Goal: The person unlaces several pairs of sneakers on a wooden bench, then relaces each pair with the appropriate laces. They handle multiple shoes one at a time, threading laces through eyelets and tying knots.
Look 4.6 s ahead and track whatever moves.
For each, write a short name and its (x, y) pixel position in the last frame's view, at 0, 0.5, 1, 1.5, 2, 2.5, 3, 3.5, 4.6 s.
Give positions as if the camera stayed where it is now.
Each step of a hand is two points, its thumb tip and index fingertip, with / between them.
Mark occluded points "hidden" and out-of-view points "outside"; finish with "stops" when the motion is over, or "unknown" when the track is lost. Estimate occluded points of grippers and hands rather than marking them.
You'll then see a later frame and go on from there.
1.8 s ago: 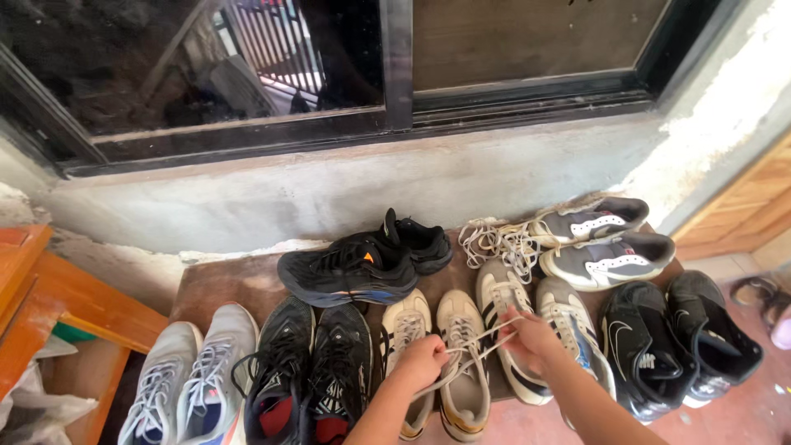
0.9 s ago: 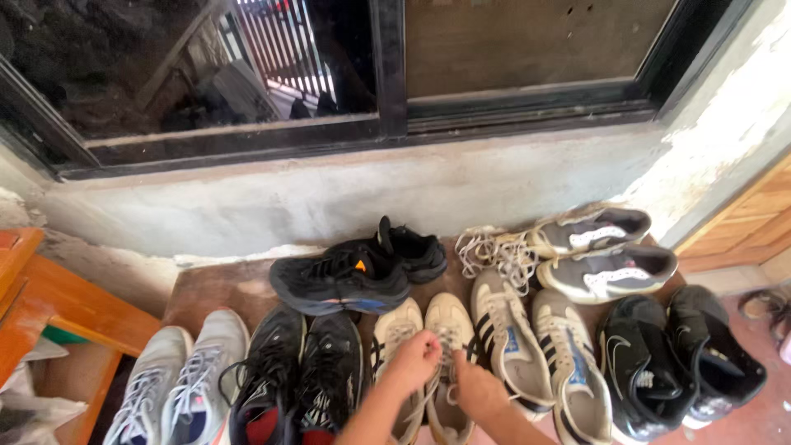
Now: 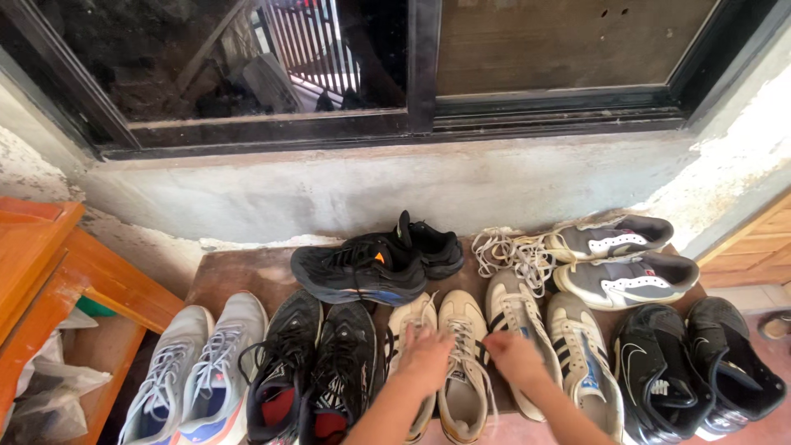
off-white shoelace: (465, 352) (460, 345) (463, 345) (464, 347) (465, 346) (463, 335) (462, 336) (460, 337) (463, 345)
left hand: (438, 358)/(454, 328) (451, 358)/(446, 354) (450, 342)/(448, 342) (446, 349)/(437, 352) (435, 336)/(433, 342) (418, 319)/(423, 315) (397, 353)/(385, 357) (453, 343)/(457, 344) (449, 334)/(449, 336)
right hand: (483, 351)/(480, 347) (468, 358)/(469, 357) (469, 345)/(473, 350) (492, 342)/(496, 343) (503, 324)/(507, 325) (535, 324)/(530, 320) (510, 374)/(505, 371) (468, 344)/(467, 344) (472, 348)/(475, 349)

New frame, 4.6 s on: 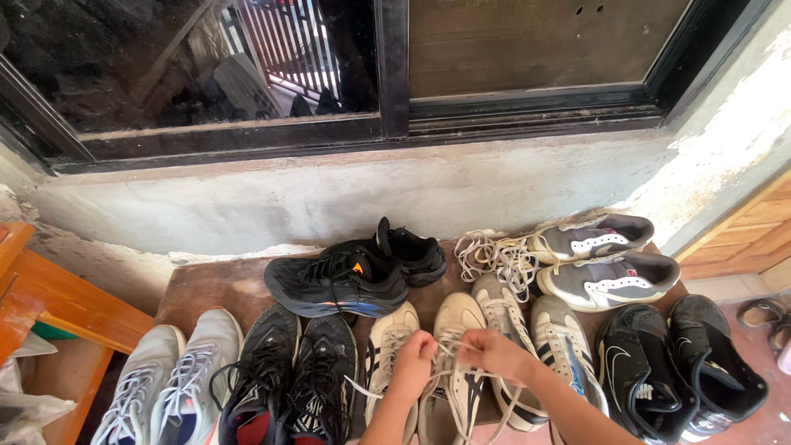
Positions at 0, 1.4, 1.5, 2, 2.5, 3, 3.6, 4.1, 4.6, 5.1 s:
off-white shoelace: (450, 355) (451, 341) (450, 335) (446, 340) (443, 348) (449, 347) (457, 351) (461, 343) (449, 348) (452, 351)
left hand: (436, 344)/(435, 346) (412, 317)/(415, 328) (425, 332)/(418, 340) (413, 326)/(398, 319) (392, 356)/(381, 352) (439, 344)/(443, 342) (434, 351)/(438, 341) (439, 340)/(442, 338) (440, 348)/(435, 342) (451, 341)/(446, 337)
right hand: (460, 358)/(462, 359) (545, 325)/(539, 314) (541, 317)/(524, 300) (453, 380)/(454, 365) (458, 349)/(455, 345) (457, 354)/(455, 351) (462, 338)/(475, 349) (494, 308)/(495, 314) (458, 353)/(457, 349) (452, 363)/(454, 342)

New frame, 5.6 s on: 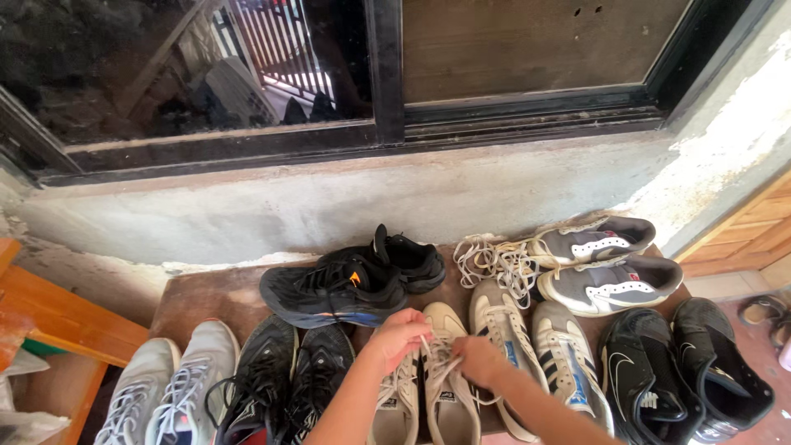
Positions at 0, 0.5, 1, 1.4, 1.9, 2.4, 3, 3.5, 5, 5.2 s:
off-white shoelace: (440, 358) (444, 347) (441, 342) (429, 340) (442, 347) (444, 359) (447, 357) (453, 352) (453, 313) (452, 325)
left hand: (430, 328)/(426, 324) (396, 337)/(382, 331) (365, 334)/(363, 330) (416, 304)/(411, 318) (403, 344)/(391, 346) (435, 352)/(438, 343) (436, 346)/(438, 328) (466, 351)/(451, 355) (431, 345)/(432, 340) (426, 340)/(428, 331)
right hand: (456, 367)/(455, 355) (522, 289)/(524, 294) (554, 319)/(555, 313) (452, 356)/(445, 343) (470, 345)/(471, 344) (452, 341)/(448, 340) (451, 352)/(453, 353) (447, 320)/(445, 325) (515, 271)/(514, 262) (480, 324)/(471, 318)

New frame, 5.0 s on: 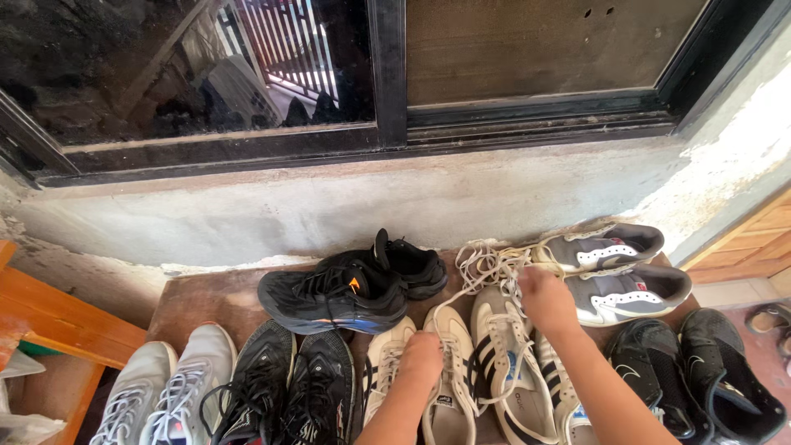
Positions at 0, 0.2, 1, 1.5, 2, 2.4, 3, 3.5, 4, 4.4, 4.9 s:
off-white shoelace: (457, 321) (456, 333) (453, 344) (446, 340) (435, 322) (439, 354) (455, 352) (454, 346) (464, 346) (468, 316) (475, 316)
left hand: (434, 353)/(436, 348) (429, 348)/(431, 339) (441, 332)/(444, 323) (437, 313)/(433, 319) (389, 275)/(392, 265) (416, 331)/(413, 331) (445, 365)/(432, 329) (464, 351)/(446, 340) (457, 315)/(461, 331) (471, 343)/(472, 337) (455, 313)/(460, 307)
right hand: (522, 280)/(522, 271) (485, 333)/(476, 326) (450, 346)/(457, 350) (454, 336)/(447, 327) (480, 336)/(468, 330) (459, 346)/(463, 344) (452, 335)/(454, 342) (445, 305)/(448, 317) (458, 354)/(457, 349) (466, 281)/(456, 289) (480, 315)/(470, 318)

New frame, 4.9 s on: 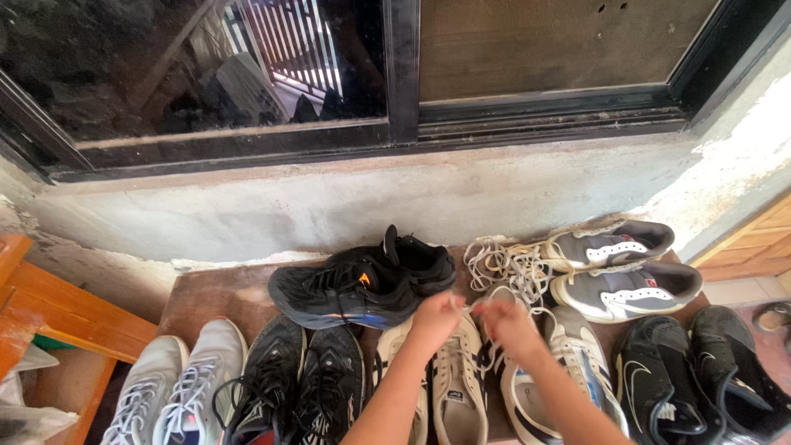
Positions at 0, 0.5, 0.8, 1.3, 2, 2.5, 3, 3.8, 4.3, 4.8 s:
off-white shoelace: (478, 314) (452, 327) (461, 322) (466, 325) (461, 326) (475, 322) (459, 329) (466, 312) (465, 310) (470, 282)
left hand: (459, 311)/(464, 305) (439, 352)/(437, 334) (462, 343)/(462, 336) (460, 332)/(461, 319) (439, 358)/(439, 341) (452, 296)/(452, 301) (452, 354)/(448, 342) (467, 396)/(475, 391) (469, 398)/(466, 367) (469, 398)/(464, 368)
right hand: (484, 313)/(474, 315) (459, 362)/(458, 349) (458, 363)/(465, 338) (456, 349)/(463, 339) (440, 333)/(435, 334) (441, 352)/(437, 346) (457, 295)/(450, 300) (454, 329)/(447, 325) (456, 343)/(451, 338) (500, 212)/(489, 209)

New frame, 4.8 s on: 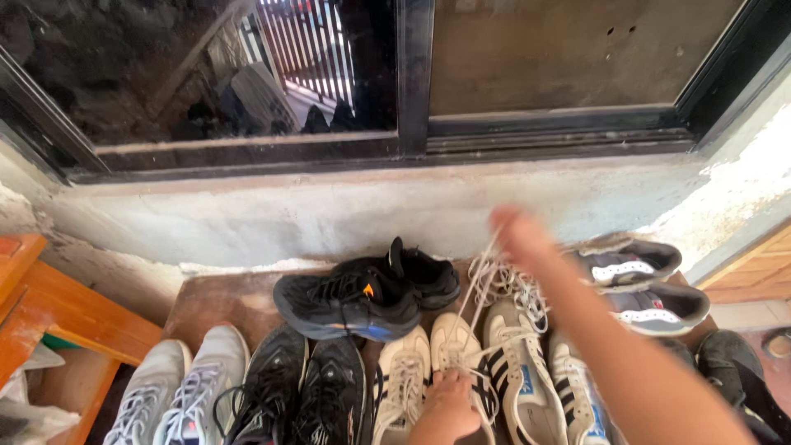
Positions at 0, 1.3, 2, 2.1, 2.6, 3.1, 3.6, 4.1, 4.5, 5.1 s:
cream sneaker with black stripes: (402, 384) (402, 384) (402, 384) (402, 384) (402, 384) (423, 404) (407, 418) (387, 412) (385, 419) (384, 418)
off-white shoelace: (476, 297) (489, 315) (484, 317) (480, 294) (524, 293) (519, 287) (502, 287) stops
off-white shoelace: (405, 381) (405, 381) (405, 381) (405, 381) (405, 381) (417, 382) (412, 395) (392, 394) stops
left hand: (472, 415)/(468, 384) (454, 411)/(460, 382) (470, 413)/(464, 371) (470, 413)/(466, 372) (452, 394)/(449, 370) (407, 410)/(405, 392) (403, 422)/(397, 413) (324, 372)/(320, 373) (375, 386)/(385, 383) (386, 425)/(388, 423)
right hand: (507, 228)/(496, 225) (540, 264)/(537, 260) (459, 333)/(458, 335) (461, 313)/(462, 318) (537, 275)/(529, 262) (548, 283)/(540, 280) (430, 415)/(427, 410) (497, 387)/(494, 377) (394, 430)/(396, 407) (403, 431)/(398, 414)

